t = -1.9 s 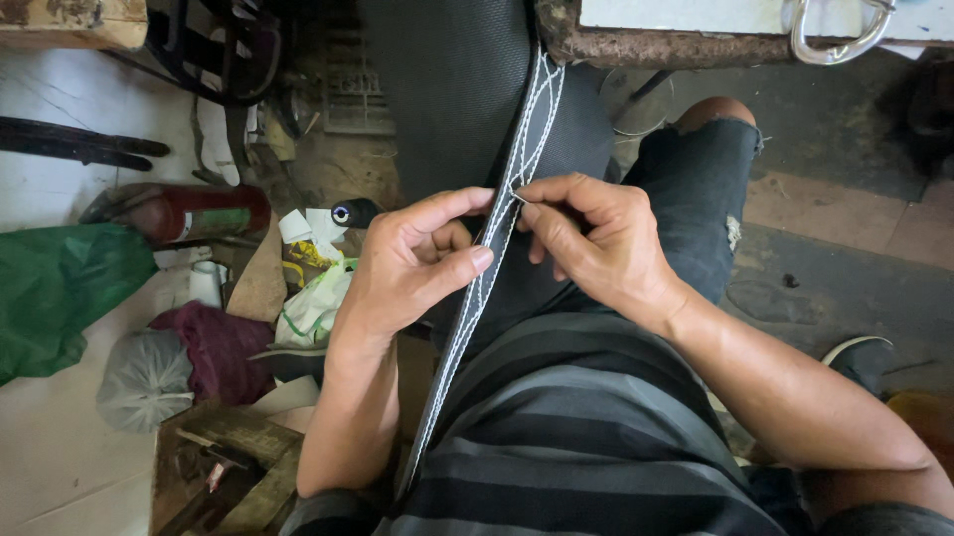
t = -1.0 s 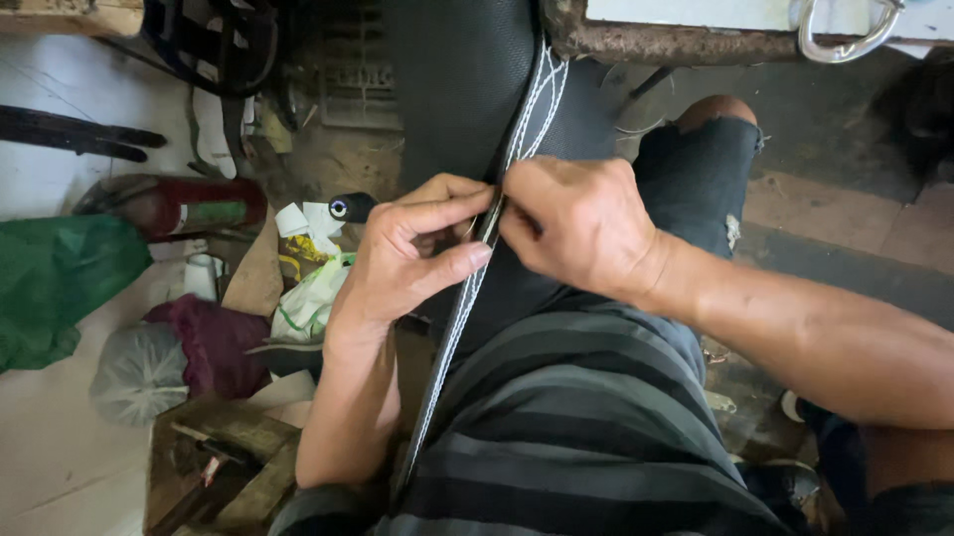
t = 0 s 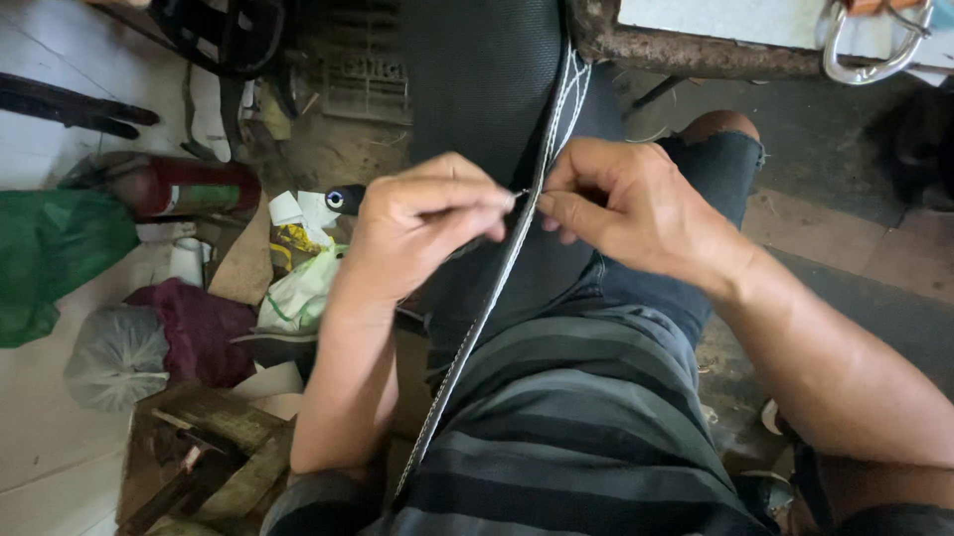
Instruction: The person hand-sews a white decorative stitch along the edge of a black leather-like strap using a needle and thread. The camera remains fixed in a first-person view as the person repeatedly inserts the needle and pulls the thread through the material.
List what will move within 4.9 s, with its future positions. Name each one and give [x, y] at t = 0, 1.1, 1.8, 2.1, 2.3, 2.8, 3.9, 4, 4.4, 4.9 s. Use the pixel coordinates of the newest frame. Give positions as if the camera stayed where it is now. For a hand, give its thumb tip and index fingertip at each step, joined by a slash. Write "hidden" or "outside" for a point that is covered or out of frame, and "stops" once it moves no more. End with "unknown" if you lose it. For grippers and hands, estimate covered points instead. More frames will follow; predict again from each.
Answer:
wooden-handled sewing awl: [566, 197] [575, 234] [562, 210] [555, 201] [550, 198] [558, 209] [564, 199] [563, 215] [561, 279] [572, 245]
white sewing thread: [516, 195] [502, 222] [534, 188] [523, 192] [515, 194] [495, 200] [511, 188] [514, 183] [537, 236] [488, 221]
left hand: [503, 219]/[509, 212] [513, 255]/[510, 192] [497, 253]/[499, 196] [511, 264]/[515, 203] [511, 265]/[516, 204] [505, 212]/[504, 175] [496, 208]/[511, 228] [499, 204]/[513, 222] [502, 212]/[510, 217] [459, 230]/[463, 219]
right hand: [547, 202]/[546, 215] [548, 239]/[539, 232] [552, 210]/[531, 203] [556, 206]/[540, 197] [543, 203]/[538, 197] [542, 220]/[543, 197] [539, 201]/[538, 212] [537, 199]/[533, 207] [527, 281]/[525, 278] [548, 249]/[534, 245]

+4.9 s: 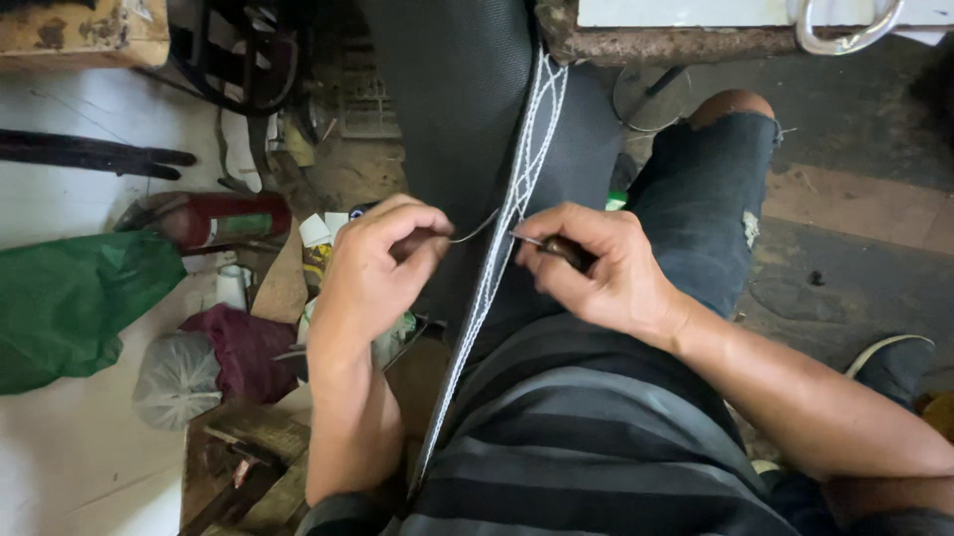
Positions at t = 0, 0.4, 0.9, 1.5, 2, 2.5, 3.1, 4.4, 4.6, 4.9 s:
black strap with white stitching: [490, 271] [492, 271] [487, 274] [488, 274] [488, 279] [480, 279] [510, 249] [532, 263] stops
wooden-handled sewing awl: [555, 247] [544, 229] [541, 217] [548, 217] [541, 217] [532, 219] [557, 196] [559, 144] [566, 156] [575, 175]
white sewing thread: [474, 231] [518, 207] hidden hidden hidden hidden [509, 188] [533, 146] [530, 144] [526, 142]
left hand: [447, 241]/[449, 230] [485, 275]/[485, 218] [492, 281]/[493, 217] [490, 270]/[492, 211] [492, 277]/[496, 215] [491, 273]/[495, 217] [486, 188]/[498, 139] [521, 168]/[529, 158] [513, 151]/[541, 149] [509, 166]/[537, 175]
right hand: [532, 253]/[516, 251] [535, 233]/[518, 220] [540, 219]/[514, 223] [544, 224]/[522, 219] [544, 222]/[522, 232] [516, 225]/[511, 213] [543, 210]/[532, 176] [557, 155]/[555, 164] [551, 157]/[548, 163] [560, 149]/[562, 164]

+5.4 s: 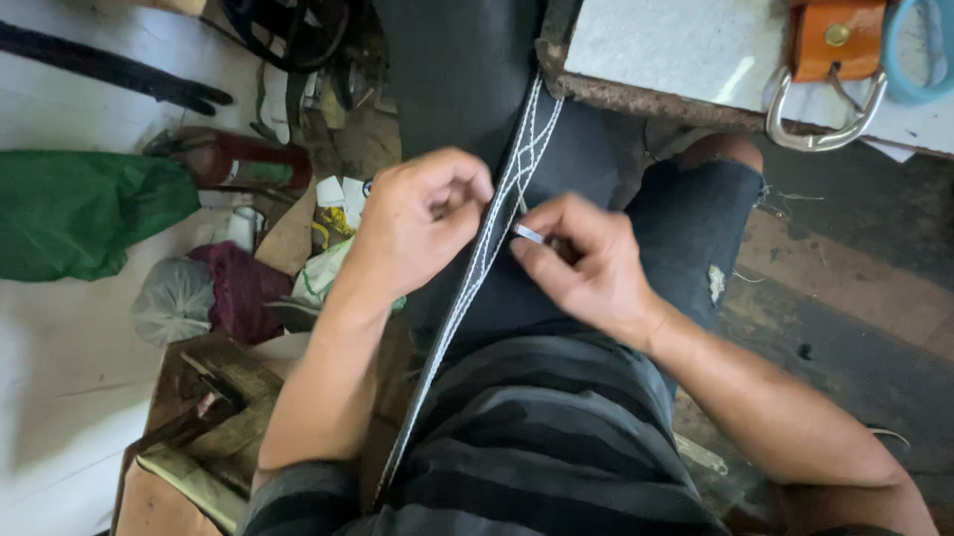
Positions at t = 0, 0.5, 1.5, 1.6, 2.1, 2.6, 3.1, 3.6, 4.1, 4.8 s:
wooden-handled sewing awl: [544, 241] [542, 203] [550, 200] [550, 200] [551, 191] [555, 197] [552, 230] [538, 212] [518, 194] [554, 196]
white sewing thread: [522, 204] [511, 209] [487, 219] [479, 209] [500, 169] [512, 185] [524, 200] hidden hidden [461, 229]
left hand: [480, 208]/[492, 199] [485, 258]/[486, 196] [471, 229]/[476, 234] [444, 232]/[453, 244] [486, 173]/[495, 184] [486, 198]/[485, 219] [482, 221]/[482, 195] [490, 256]/[489, 194] [486, 251]/[490, 192] [472, 205]/[477, 190]
right hand: [519, 248]/[515, 231] [539, 206]/[528, 192] [534, 207]/[544, 177] [535, 209]/[541, 184] [530, 190]/[521, 196] [525, 190]/[520, 191] [527, 238]/[520, 225] [535, 220]/[521, 205] [520, 200]/[514, 199] [539, 200]/[523, 211]

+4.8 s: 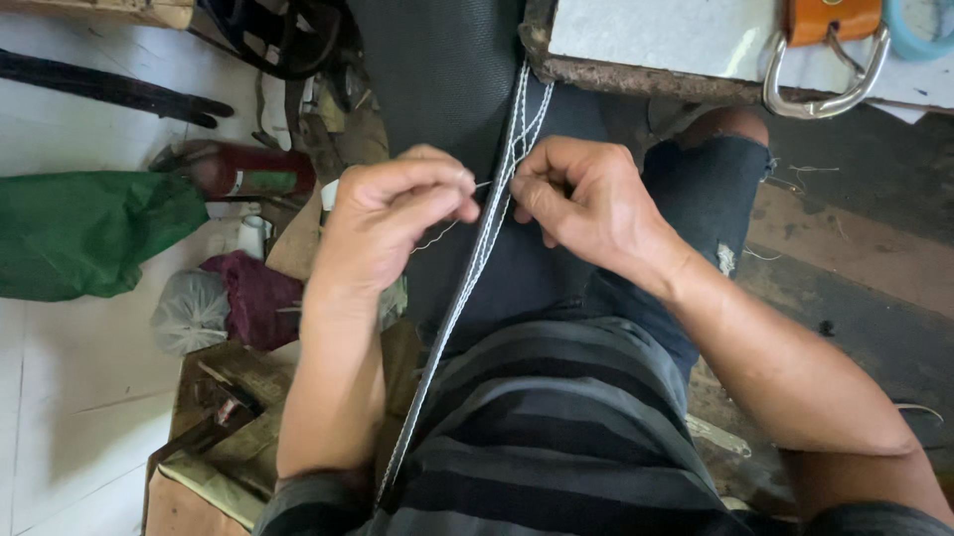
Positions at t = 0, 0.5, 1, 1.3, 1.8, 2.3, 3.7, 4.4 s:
wooden-handled sewing awl: [546, 183] [546, 182] [544, 219] [532, 209] [523, 206] [530, 196] [538, 236] [523, 208]
white sewing thread: [452, 223] [486, 182] [512, 190] [503, 194] [487, 202] [471, 211] [507, 206] hidden
left hand: [461, 198]/[466, 182] [481, 193]/[480, 208] [469, 217]/[474, 188] [480, 244]/[477, 192] [480, 245]/[484, 192] [461, 237]/[475, 195] [478, 211]/[475, 202] [491, 250]/[491, 196]
right hand: [531, 188]/[515, 200] [520, 185]/[512, 192] [518, 224]/[510, 211] [527, 216]/[512, 198] [515, 199]/[506, 194] [515, 205]/[514, 181] [516, 242]/[511, 221] [526, 213]/[514, 200]

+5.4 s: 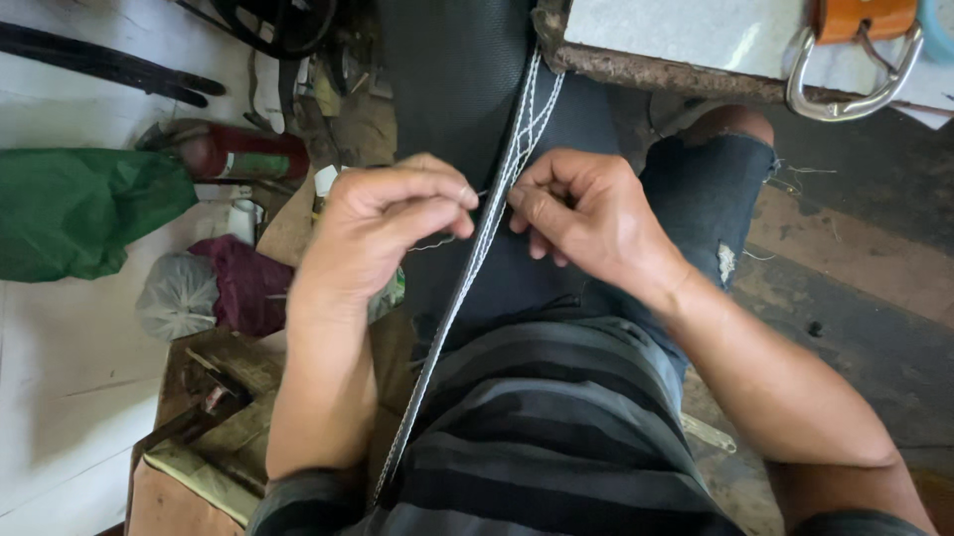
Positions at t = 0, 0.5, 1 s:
wooden-handled sewing awl: [549, 192] [547, 190] [547, 235]
white sewing thread: [444, 238] [487, 188] [517, 203]
left hand: [458, 211]/[465, 202] [474, 203]/[474, 230] [482, 220]/[483, 207]
right hand: [522, 198]/[514, 209] [518, 197]/[517, 206] [526, 250]/[521, 225]

